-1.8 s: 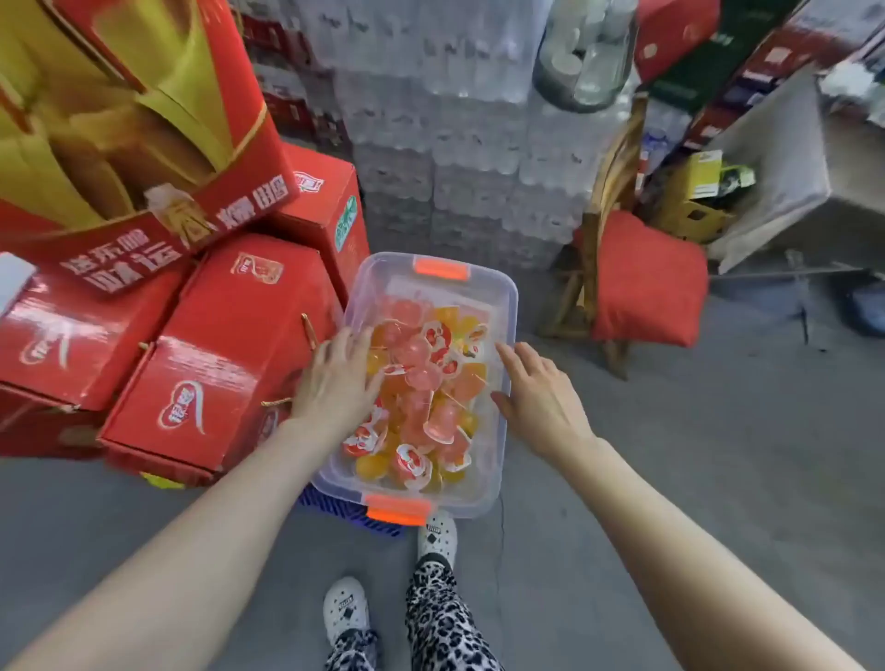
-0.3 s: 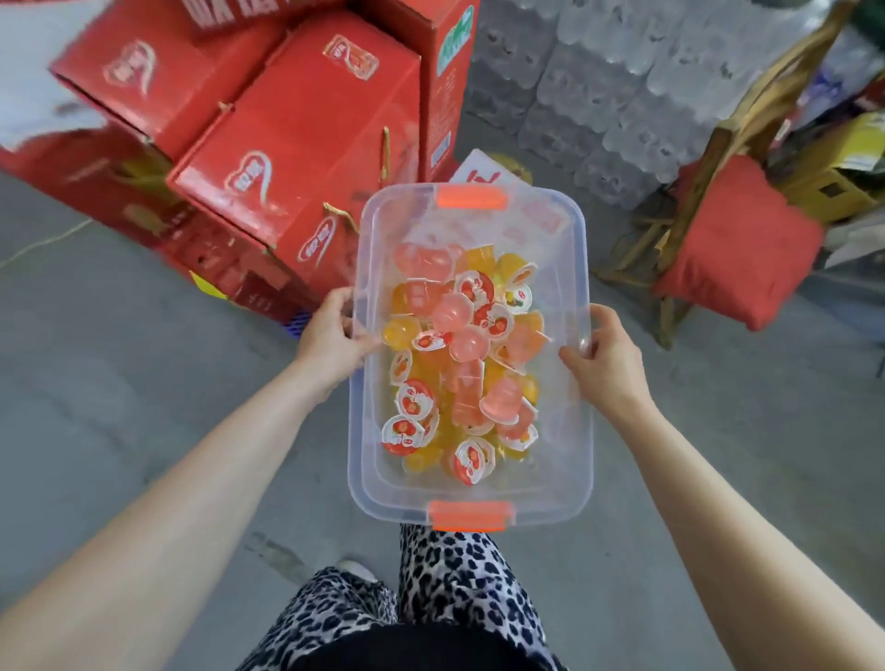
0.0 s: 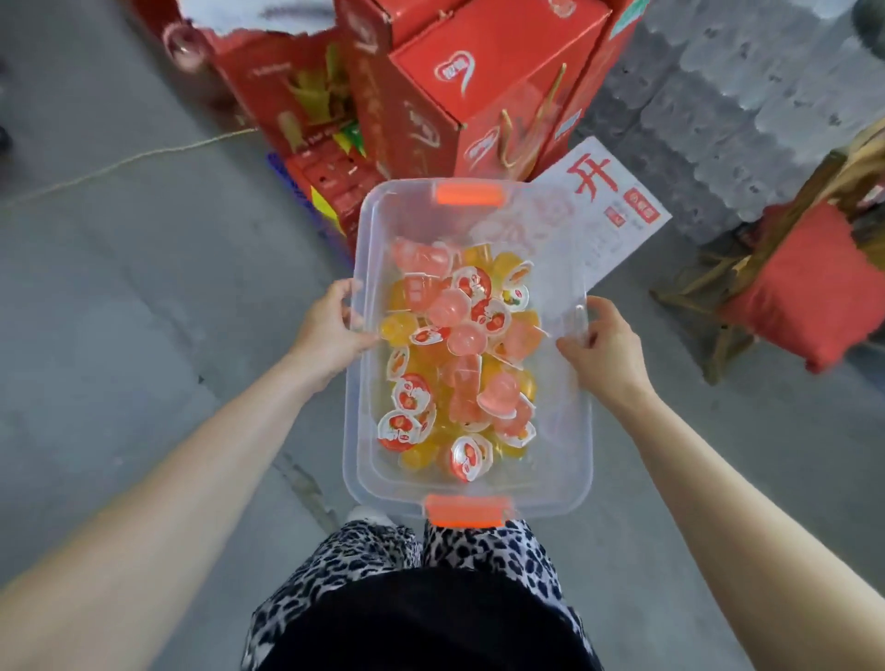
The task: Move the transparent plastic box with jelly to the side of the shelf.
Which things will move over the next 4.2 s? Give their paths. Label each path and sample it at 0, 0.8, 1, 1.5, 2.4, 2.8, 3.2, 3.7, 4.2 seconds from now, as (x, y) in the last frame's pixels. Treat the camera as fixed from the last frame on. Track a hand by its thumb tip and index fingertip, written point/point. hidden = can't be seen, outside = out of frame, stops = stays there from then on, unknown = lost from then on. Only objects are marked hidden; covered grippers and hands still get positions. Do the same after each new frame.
transparent plastic box with orange latches: (467, 351) outside outside outside outside outside outside outside outside
left hand: (385, 337)/(365, 284) outside outside outside outside outside outside outside outside
right hand: (564, 339)/(576, 307) outside outside outside outside outside outside outside outside

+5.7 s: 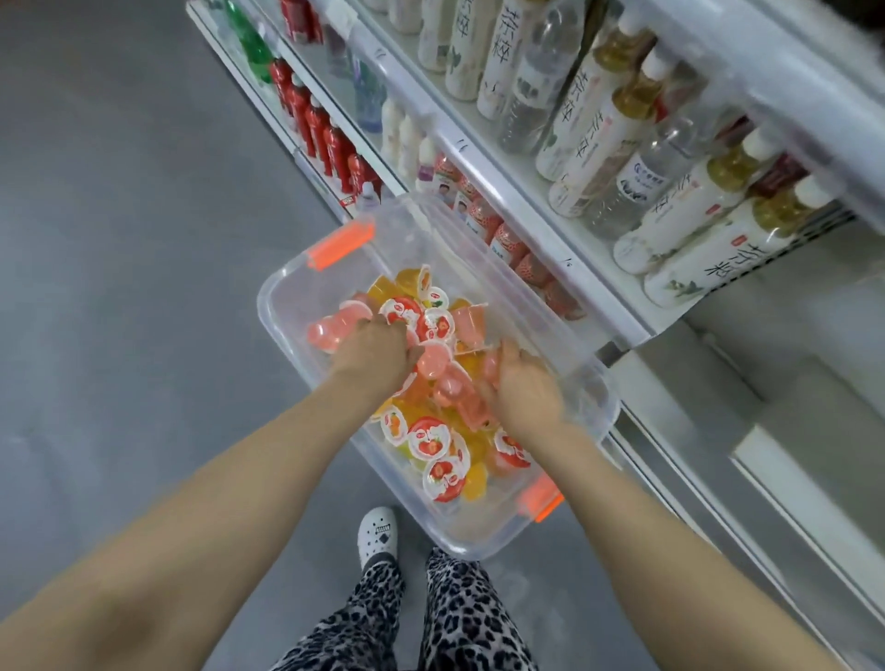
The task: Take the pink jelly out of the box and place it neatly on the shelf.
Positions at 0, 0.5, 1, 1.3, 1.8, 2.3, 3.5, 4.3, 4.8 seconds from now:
pink jelly cup: (489, 367) (505, 370) (660, 368) outside outside outside outside stops
pink jelly cup: hidden (401, 328) (482, 334) (714, 359) outside outside outside stops
left hand: (417, 339)/(389, 336) (384, 345)/(377, 302) (508, 348)/(493, 320) (747, 420)/(751, 317) outside outside outside outside (806, 384)/(855, 332)
right hand: (485, 378)/(503, 354) (493, 382)/(518, 358) (616, 368)/(665, 341) outside outside outside outside outside outside

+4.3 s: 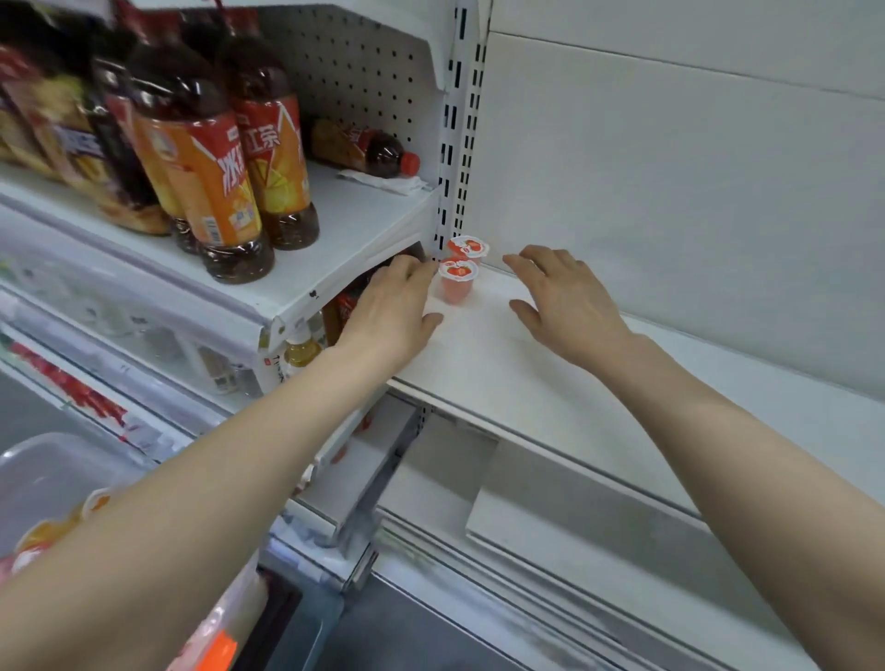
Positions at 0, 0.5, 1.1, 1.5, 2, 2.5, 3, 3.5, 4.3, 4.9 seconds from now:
pink jelly cup: hidden hidden hidden (92, 634) (130, 611) (121, 604) (224, 557) (445, 387) (440, 300) (437, 295)
pink jelly cup: hidden hidden (65, 607) (65, 607) (75, 601) (26, 604) (46, 614) (280, 471) (391, 340) (418, 331)
left hand: (438, 312)/(432, 258) (214, 502)/(226, 448) outside outside (74, 620)/(58, 584) (28, 624)/outside (77, 631)/(68, 587) (302, 494)/(290, 421) (409, 356)/(389, 311) (434, 347)/(413, 303)
right hand: (522, 307)/(518, 262) (329, 517)/(335, 451) (132, 661)/(126, 617) (126, 619)/(84, 602) (134, 616)/(150, 573) (116, 623)/(127, 575) (218, 579)/(241, 518) (426, 395)/(453, 363) (433, 319)/(444, 296) (457, 321)/(451, 294)

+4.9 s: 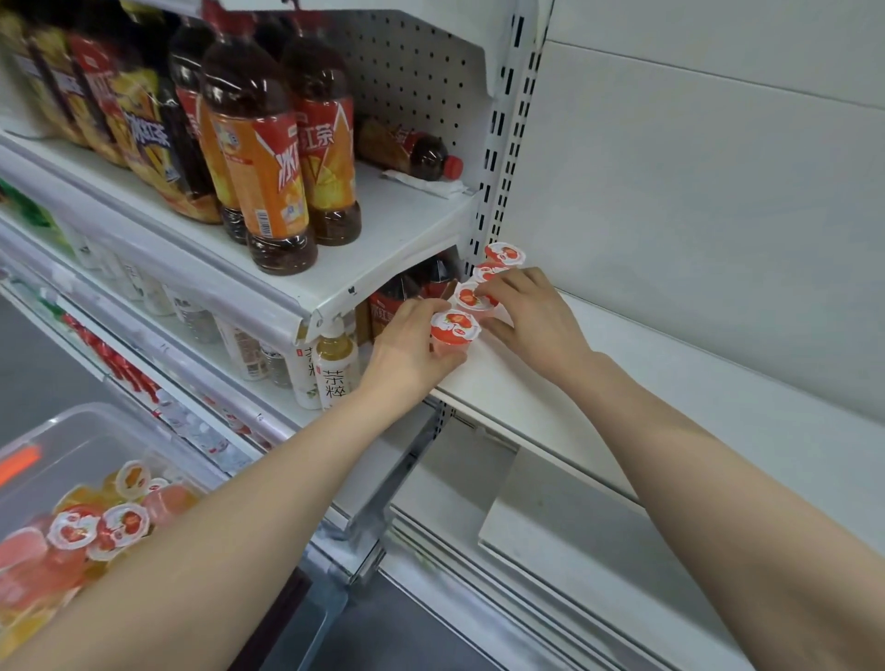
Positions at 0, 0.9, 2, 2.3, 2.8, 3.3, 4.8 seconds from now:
pink jelly cup: (169, 602) (169, 602) (169, 602) (156, 570) (175, 555) (175, 553) (589, 301)
pink jelly cup: hidden hidden hidden hidden (170, 501) (101, 530) (515, 330)
left hand: (466, 349)/(448, 304) (335, 442)/(344, 385) (21, 620)/(35, 592) (45, 597)/(52, 552) (175, 507)/(167, 487) (106, 548)/(94, 506) (520, 349)/(517, 297)
right hand: (490, 325)/(486, 297) (452, 437)/(459, 390) (157, 590)/(151, 589) (156, 588)/(149, 550) (160, 566)/(182, 525) (168, 576)/(187, 534) (576, 305)/(593, 295)

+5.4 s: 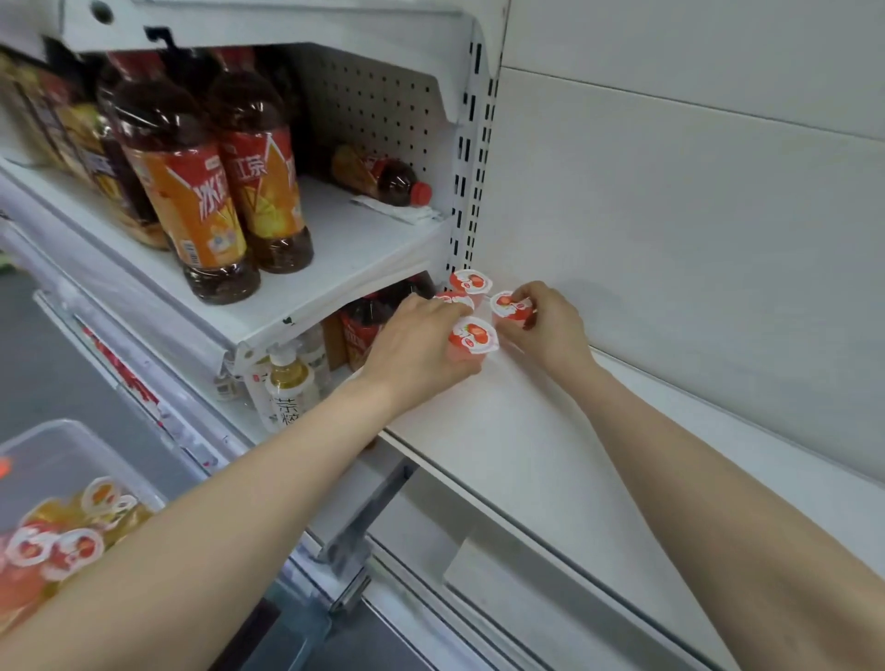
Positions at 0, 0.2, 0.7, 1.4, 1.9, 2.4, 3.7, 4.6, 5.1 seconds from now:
pink jelly cup: (473, 339) (485, 337) stops
pink jelly cup: hidden hidden hidden hidden hidden (31, 653) (97, 562) (93, 573) (257, 529)
pink jelly cup: hidden hidden hidden hidden hidden hidden hidden outside (120, 552)
left hand: (481, 359)/(465, 311) (494, 357)/(478, 321) (500, 359)/(491, 312) (477, 349)/(476, 296) (242, 457)/(255, 398) outside (4, 626)/(37, 574) outside/(7, 562) (128, 588)/(154, 513)
right hand: (499, 323)/(513, 306) (502, 326)/(513, 305) (523, 330)/(517, 305) (537, 336)/(533, 307) (372, 455)/(386, 408) (109, 639)/(134, 588) (91, 585)/(105, 542) (77, 598)/(110, 538) (235, 543)/(274, 507)

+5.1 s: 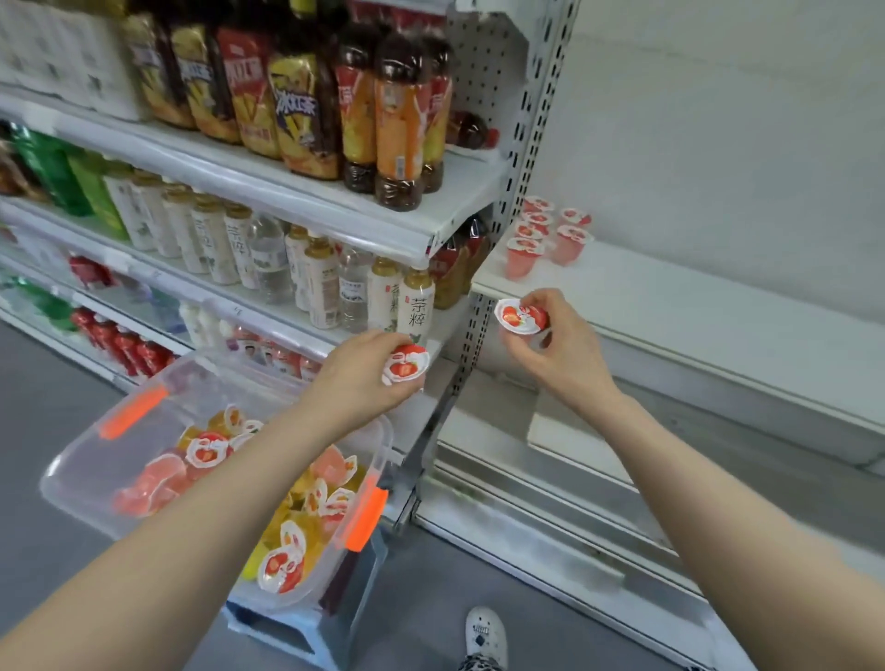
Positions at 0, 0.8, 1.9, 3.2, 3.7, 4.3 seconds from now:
pink jelly cup: (521, 318) (572, 256) (565, 251) hidden hidden hidden
pink jelly cup: (405, 365) (522, 280) (563, 269) hidden hidden hidden
left hand: (426, 380)/(416, 342) (536, 291)/(527, 259) (572, 279)/(556, 259) (210, 505)/(208, 482) (215, 490)/(207, 455) (212, 450)/(208, 419)
right hand: (504, 332)/(521, 310) (564, 268)/(572, 254) (586, 269)/(582, 246) (315, 481)/(306, 449) (329, 463)/(316, 438) (310, 465)/(315, 439)

